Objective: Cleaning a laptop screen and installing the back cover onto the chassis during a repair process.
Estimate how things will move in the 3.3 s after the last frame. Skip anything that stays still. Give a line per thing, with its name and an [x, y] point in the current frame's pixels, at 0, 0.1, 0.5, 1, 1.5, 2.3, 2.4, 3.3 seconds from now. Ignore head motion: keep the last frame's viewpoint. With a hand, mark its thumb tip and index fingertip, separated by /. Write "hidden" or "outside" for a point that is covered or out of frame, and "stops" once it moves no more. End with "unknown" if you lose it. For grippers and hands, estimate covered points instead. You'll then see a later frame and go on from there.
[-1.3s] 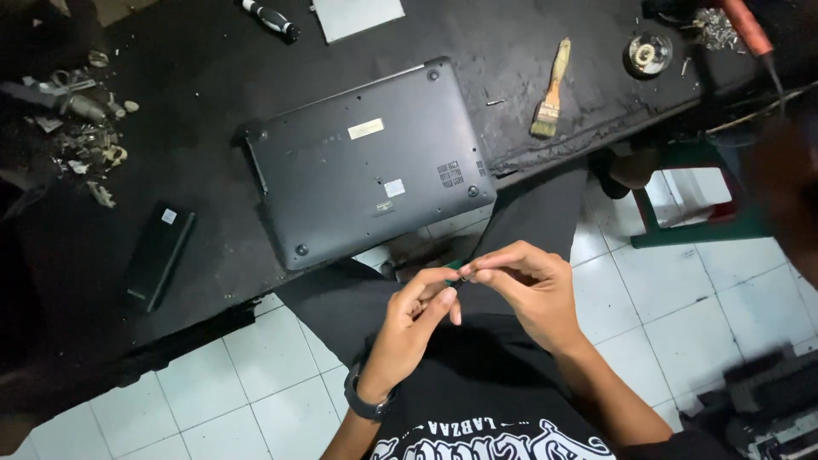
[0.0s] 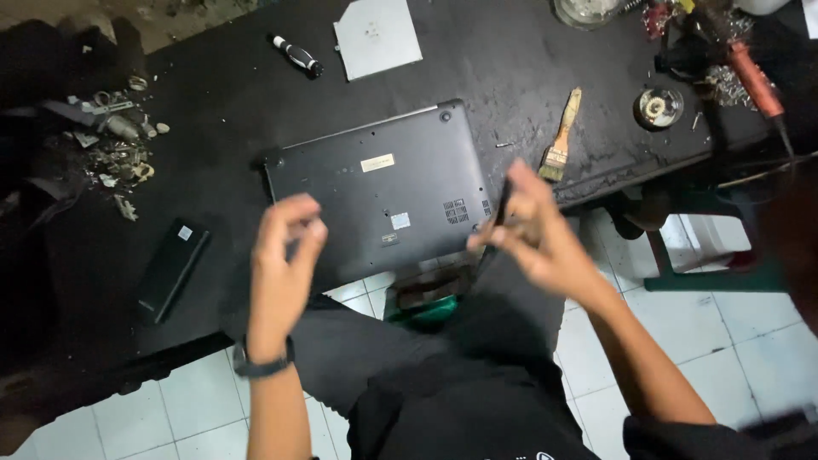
thin black screwdriver: [500, 208] [514, 145] [478, 72] [458, 88] [464, 80] [465, 77] [463, 82] [512, 68]
left hand: [318, 227]/[315, 209] [297, 192]/[280, 169] [317, 172]/[281, 147] stops
right hand: [495, 238]/[514, 165] [492, 168]/[535, 90] [459, 86]/[509, 44] [446, 95]/[477, 57] [454, 90]/[490, 52] [457, 87]/[487, 48] [457, 90]/[488, 54] [486, 81]/[556, 44]

